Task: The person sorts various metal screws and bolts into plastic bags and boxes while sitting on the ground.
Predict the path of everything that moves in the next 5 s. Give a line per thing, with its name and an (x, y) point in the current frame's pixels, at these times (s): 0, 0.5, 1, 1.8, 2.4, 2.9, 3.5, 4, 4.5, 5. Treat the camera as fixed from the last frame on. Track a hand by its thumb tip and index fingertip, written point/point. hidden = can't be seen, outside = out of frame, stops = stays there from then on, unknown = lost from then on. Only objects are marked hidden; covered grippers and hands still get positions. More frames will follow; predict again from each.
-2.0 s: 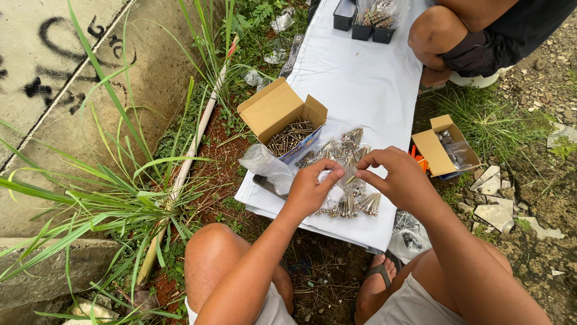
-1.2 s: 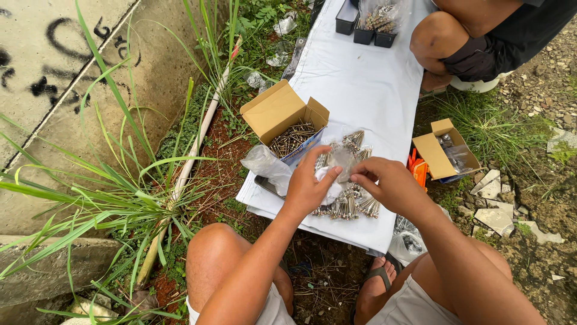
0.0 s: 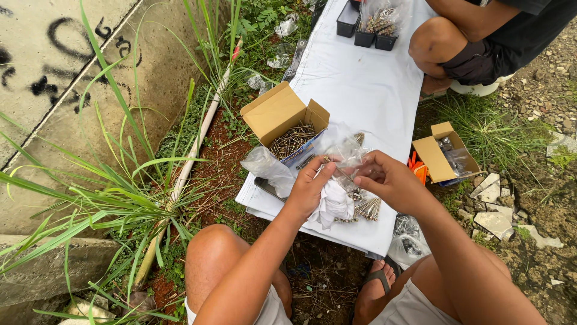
small clear plastic bag: (344, 153) (344, 154) (326, 148) (255, 114) (263, 118) (267, 116) (258, 111) (257, 110) (289, 123) (292, 144)
white cloth rag: (333, 202) (335, 204) (323, 185) (269, 164) (265, 160) (272, 157) (270, 156) (274, 155) (303, 166) (311, 186)
left hand: (329, 169)/(336, 163) (331, 168)/(337, 168) (314, 158)/(319, 155) (250, 132)/(254, 126) (252, 126)/(258, 122) (255, 126)/(261, 122) (249, 127)/(258, 123) (252, 126)/(261, 122) (281, 140)/(288, 134) (293, 162)/(301, 158)
right hand: (356, 186)/(361, 174) (349, 191)/(352, 175) (332, 191)/(337, 189) (306, 184)/(306, 184) (289, 139)/(294, 139) (294, 130)/(299, 133) (289, 134)/(293, 138) (297, 122)/(289, 114) (322, 135)/(324, 127) (319, 207)/(313, 185)

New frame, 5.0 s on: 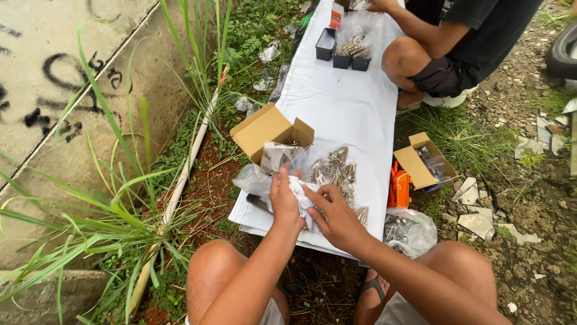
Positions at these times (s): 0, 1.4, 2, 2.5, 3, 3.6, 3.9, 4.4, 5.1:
small clear plastic bag: (282, 158) (289, 146) (297, 146) (342, 185) (353, 204) (352, 203) (351, 203) (349, 203) (345, 195)
white cloth rag: (302, 196) (303, 187) (305, 185) (314, 208) (319, 228) (322, 229) stops
long metal screw: hidden (320, 195) (323, 194) (366, 173) (352, 196) hidden hidden hidden hidden
left hand: (284, 175)/(291, 170) (278, 162)/(283, 156) (289, 159)/(293, 154) (329, 199)/(331, 194) (344, 210)/(351, 206) (343, 199)/(348, 200) (346, 205)/(350, 208) (344, 208)/(347, 204) (348, 207)/(353, 203)
right hand: (311, 215)/(304, 195) (331, 213)/(330, 210) (341, 208)/(339, 204) (379, 180)/(377, 171) (359, 198)/(361, 195) (353, 195)/(347, 190) (356, 201)/(350, 197) (358, 190)/(347, 191) (357, 193)/(360, 158)

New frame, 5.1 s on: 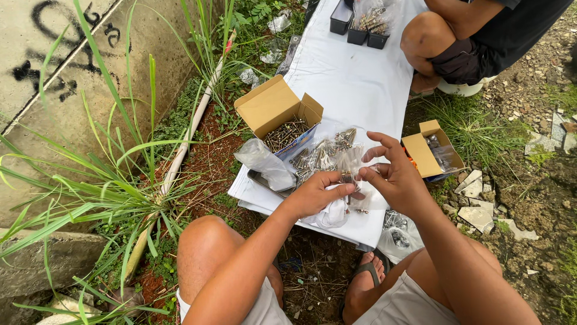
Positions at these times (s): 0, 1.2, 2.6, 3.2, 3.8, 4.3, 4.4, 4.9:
small clear plastic bag: (353, 179) (301, 126) (278, 109) (296, 132) (284, 130) (294, 136) (293, 137) (271, 131)
white cloth rag: (329, 212) (301, 173) (289, 159) (314, 177) (300, 172) (309, 177) (310, 178) (294, 170)
long metal screw: hidden hidden hidden (316, 161) (313, 180) (317, 170) (317, 172) (316, 176)
left hand: (356, 191)/(361, 187) (295, 140)/(298, 134) (273, 128)/(277, 123) (301, 152)/(305, 149) (278, 144)/(283, 141) (293, 152)/(298, 153) (292, 153)/(297, 153) (269, 144)/(274, 141)
right hand: (367, 177)/(373, 140) (307, 140)/(302, 132) (280, 145)/(283, 141) (325, 178)/(325, 172) (324, 200)/(320, 191) (325, 197)/(326, 184) (325, 199)/(324, 187) (332, 198)/(330, 190)

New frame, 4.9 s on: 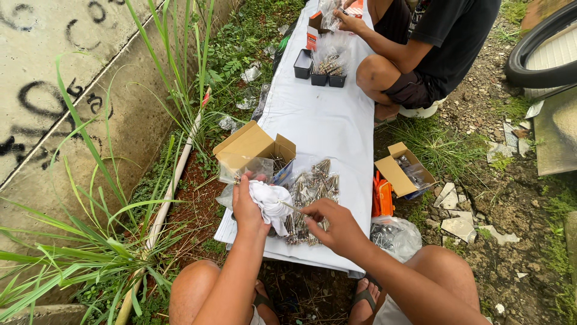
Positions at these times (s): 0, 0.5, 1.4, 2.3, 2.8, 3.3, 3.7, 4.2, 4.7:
small clear plastic bag: (247, 170) (264, 170) (326, 215) (331, 224) (326, 232) (324, 220) (325, 189) (313, 188) (315, 196)
white cloth rag: (272, 203) (285, 205) (295, 245) (292, 250) (291, 255) (284, 242) (301, 235) (297, 232) (301, 236)
long metal screw: (289, 206) (290, 213) (341, 186) (329, 209) (329, 235) (333, 218) (334, 194) (327, 197) (329, 197)
left hand: (246, 182)/(250, 179) (260, 183)/(265, 178) (319, 225)/(323, 220) (323, 235)/(326, 235) (323, 243)/(327, 239) (312, 219)/(318, 217) (315, 210)/(315, 206) (310, 206)/(307, 197) (315, 211)/(313, 204)
right hand: (307, 224)/(304, 217) (305, 226)/(300, 221) (355, 185)/(356, 177) (341, 207)/(337, 201) (339, 232)/(336, 228) (343, 213)/(342, 207) (348, 196)/(352, 192) (342, 206)/(342, 199) (343, 206)/(346, 203)

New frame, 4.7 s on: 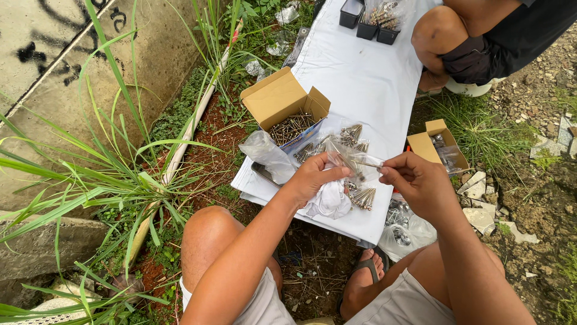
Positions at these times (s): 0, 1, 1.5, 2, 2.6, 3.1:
small clear plastic bag: (352, 161) (361, 165) (365, 172) (360, 178) (366, 174) (371, 180)
white cloth rag: (329, 200) (329, 202) (326, 204) (317, 205) (324, 209) (320, 214)
left hand: (350, 177)/(348, 169) (344, 177)/(360, 155) (346, 167)/(359, 161) (338, 181)/(353, 175) (349, 184)/(359, 181) (350, 180)/(365, 179)
right hand: (383, 177)/(385, 174) (384, 169)/(385, 166) (389, 172)/(383, 167) (384, 184)/(376, 174) (393, 175)/(384, 163) (396, 172)/(389, 159)

